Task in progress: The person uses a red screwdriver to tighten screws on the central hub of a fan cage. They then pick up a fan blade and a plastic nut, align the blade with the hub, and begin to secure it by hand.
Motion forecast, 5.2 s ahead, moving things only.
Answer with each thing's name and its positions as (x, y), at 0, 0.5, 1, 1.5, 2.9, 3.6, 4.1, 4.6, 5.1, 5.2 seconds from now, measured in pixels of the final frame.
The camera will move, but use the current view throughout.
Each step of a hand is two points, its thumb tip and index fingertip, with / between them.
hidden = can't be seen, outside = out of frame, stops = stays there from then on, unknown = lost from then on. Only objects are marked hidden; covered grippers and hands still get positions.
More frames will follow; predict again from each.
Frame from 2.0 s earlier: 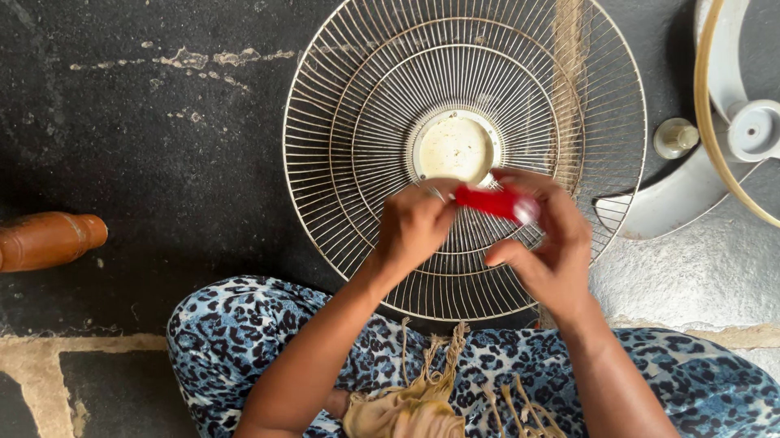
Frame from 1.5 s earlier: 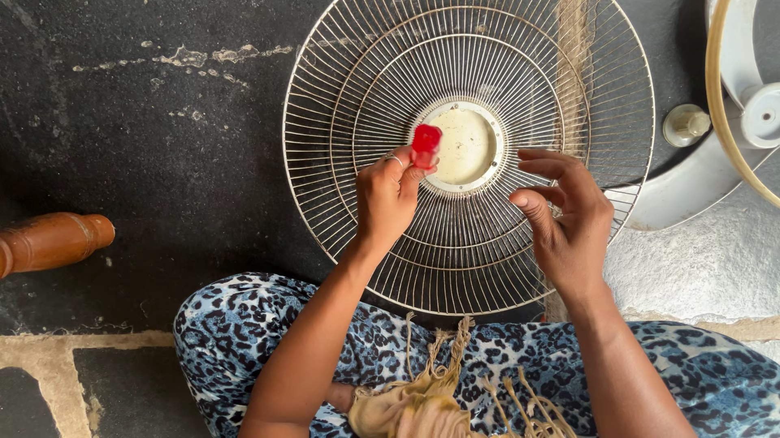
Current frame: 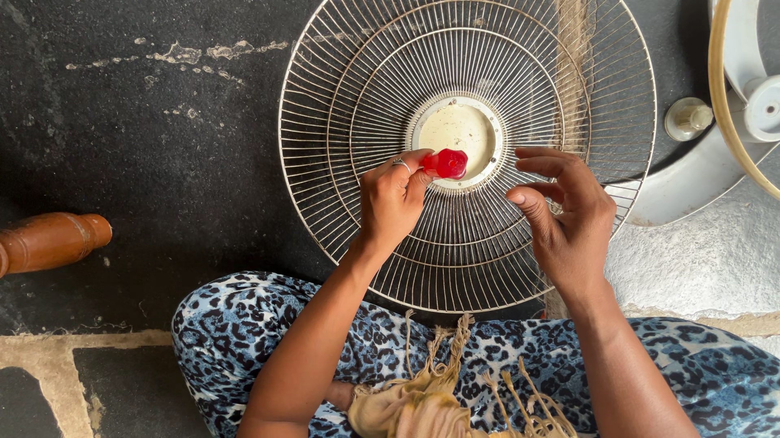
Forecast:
red screwdriver: (444, 164) (447, 163) (446, 161) (449, 180) (471, 190) (464, 191) (480, 202) (482, 194) (421, 149) (415, 147)
left hand: (433, 168)/(430, 153) (435, 167)/(434, 151) (434, 167)/(432, 152) (430, 171)/(442, 165) (455, 183)/(481, 165) (463, 202)/(458, 176) (452, 190)/(443, 143) (480, 201)/(483, 152) (432, 155)/(416, 120) (428, 150)/(417, 116)
right hand: (502, 194)/(520, 167) (502, 193)/(520, 164) (502, 194)/(518, 166) (495, 201)/(513, 167) (465, 227)/(490, 183) (468, 207)/(465, 184) (473, 221)/(473, 192) (449, 225)/(487, 179) (524, 181)/(548, 154) (515, 184)/(544, 154)

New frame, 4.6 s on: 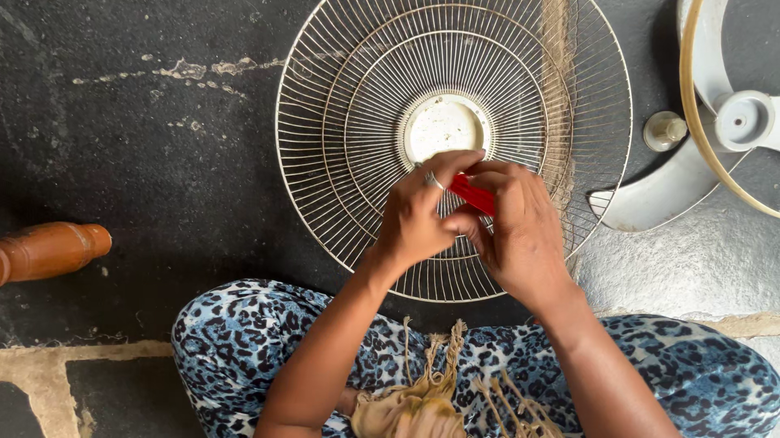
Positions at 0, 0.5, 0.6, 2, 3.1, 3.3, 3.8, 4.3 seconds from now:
red screwdriver: (472, 195) (413, 153) (407, 152) (416, 163) (409, 167) (413, 159) (402, 146) (409, 150)
left hand: (471, 203)/(472, 156) (424, 159)/(407, 126) (419, 155)/(408, 122) (434, 167)/(425, 138) (425, 169)/(415, 149) (418, 166)/(417, 138) (438, 175)/(423, 147) (432, 163)/(416, 144)
right hand: (441, 223)/(475, 179) (509, 178)/(530, 153) (501, 182)/(526, 154) (503, 174)/(521, 162) stops

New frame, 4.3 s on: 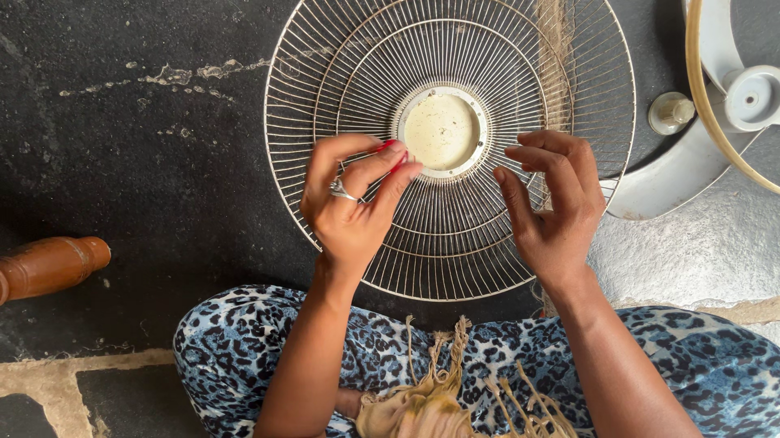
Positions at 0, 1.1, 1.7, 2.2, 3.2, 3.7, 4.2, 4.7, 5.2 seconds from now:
red screwdriver: (394, 152) (389, 155) (388, 160) (402, 172) (397, 160) (360, 198) (360, 199) (374, 200) (402, 167)
left hand: (419, 163)/(400, 145) (418, 173)/(393, 164) (406, 164)/(393, 141) (412, 179)/(403, 152) (432, 177)/(428, 150) (353, 198)/(342, 185) (355, 205)/(345, 188) (360, 200)/(371, 181) (426, 157)/(429, 131)
right hand: (494, 168)/(509, 155) (495, 172)/(510, 157) (495, 173)/(508, 158) (494, 173)/(507, 157) (495, 174)/(510, 156) (560, 186)/(580, 174) (552, 191)/(572, 185) (543, 194)/(560, 183) (558, 195)/(578, 191)

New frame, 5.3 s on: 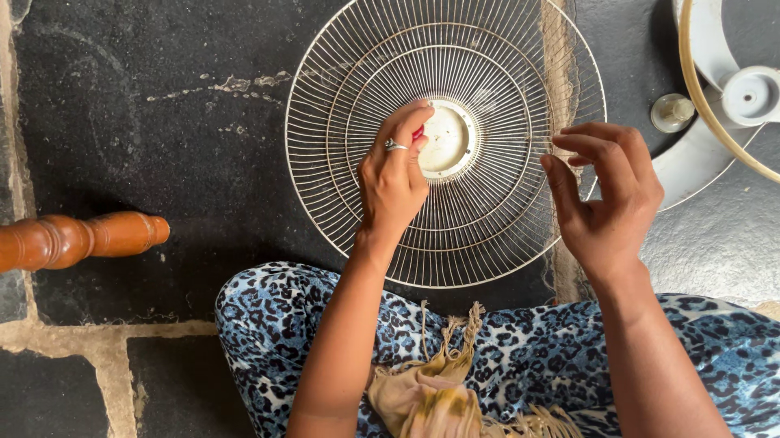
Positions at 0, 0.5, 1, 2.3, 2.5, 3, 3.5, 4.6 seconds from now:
red screwdriver: (417, 133) (395, 131) (393, 137) (399, 139) (395, 151) (374, 142) (392, 139) (383, 136)
left hand: (420, 135)/(428, 111) (399, 128)/(398, 99) (385, 142)/(390, 107) (412, 121)/(429, 105) (416, 157)/(442, 110) (363, 114)/(371, 107) (364, 107)/(367, 91) (363, 90)/(359, 86)
right hand: (544, 151)/(560, 147) (553, 155)/(568, 143) (553, 150)/(568, 146) (550, 175)/(569, 164) (555, 175)/(574, 165) (559, 176)/(576, 162) (563, 171)/(581, 160) (554, 175)/(570, 158)

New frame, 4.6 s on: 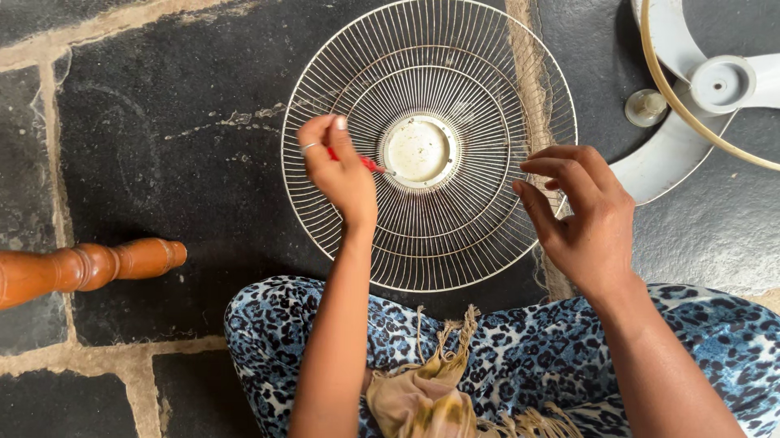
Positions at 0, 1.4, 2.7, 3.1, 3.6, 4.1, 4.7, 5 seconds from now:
red screwdriver: (363, 162) (368, 151) (363, 154) (358, 172) (353, 180) (351, 163) (430, 190) (491, 210)
left hand: (340, 123)/(337, 120) (371, 140)/(354, 130) (356, 151)/(352, 122) (379, 169)/(357, 152) (393, 173)/(388, 174) (391, 167)/(382, 176) (435, 212)/(421, 227) (483, 241)/(472, 248)
right hand: (514, 182)/(525, 164) (508, 183)/(517, 165) (540, 170)/(553, 158) (540, 170)/(550, 156) (536, 176)/(547, 163) (536, 175)/(546, 159) (513, 190)/(528, 162) (501, 220)/(508, 180)

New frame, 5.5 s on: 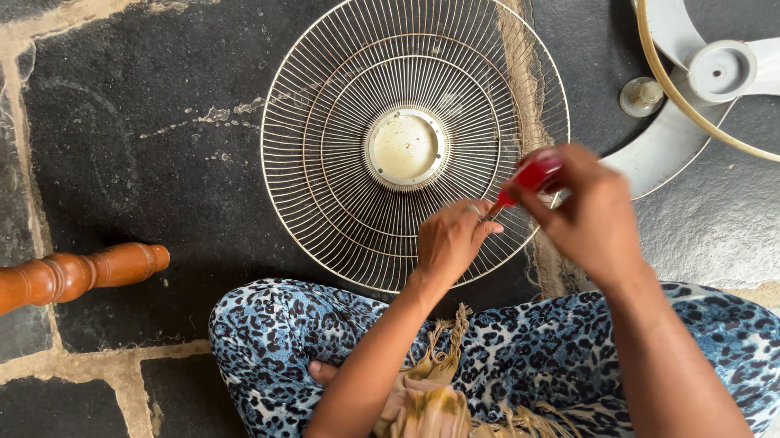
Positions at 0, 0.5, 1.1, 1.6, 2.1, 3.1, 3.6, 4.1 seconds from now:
red screwdriver: (522, 183) (585, 144) (505, 152) (483, 147) (485, 153) (478, 160) (478, 174) (476, 167)
round wire fan cage: (406, 147) (413, 148) (416, 159) (411, 154) stops
left hand: (498, 225)/(483, 210) (444, 180)/(434, 168) (379, 214)/(370, 198) (396, 189)/(389, 183) (394, 191)/(389, 187) (396, 190)/(390, 186) (397, 188)/(389, 186) (392, 193)/(394, 181)
right hand: (516, 191)/(527, 173) (569, 142)/(591, 136) (490, 153)/(511, 131) (474, 149)/(491, 131) (475, 156)/(493, 137) (466, 164)/(476, 143) (454, 168)/(491, 177) (455, 176)/(463, 155)

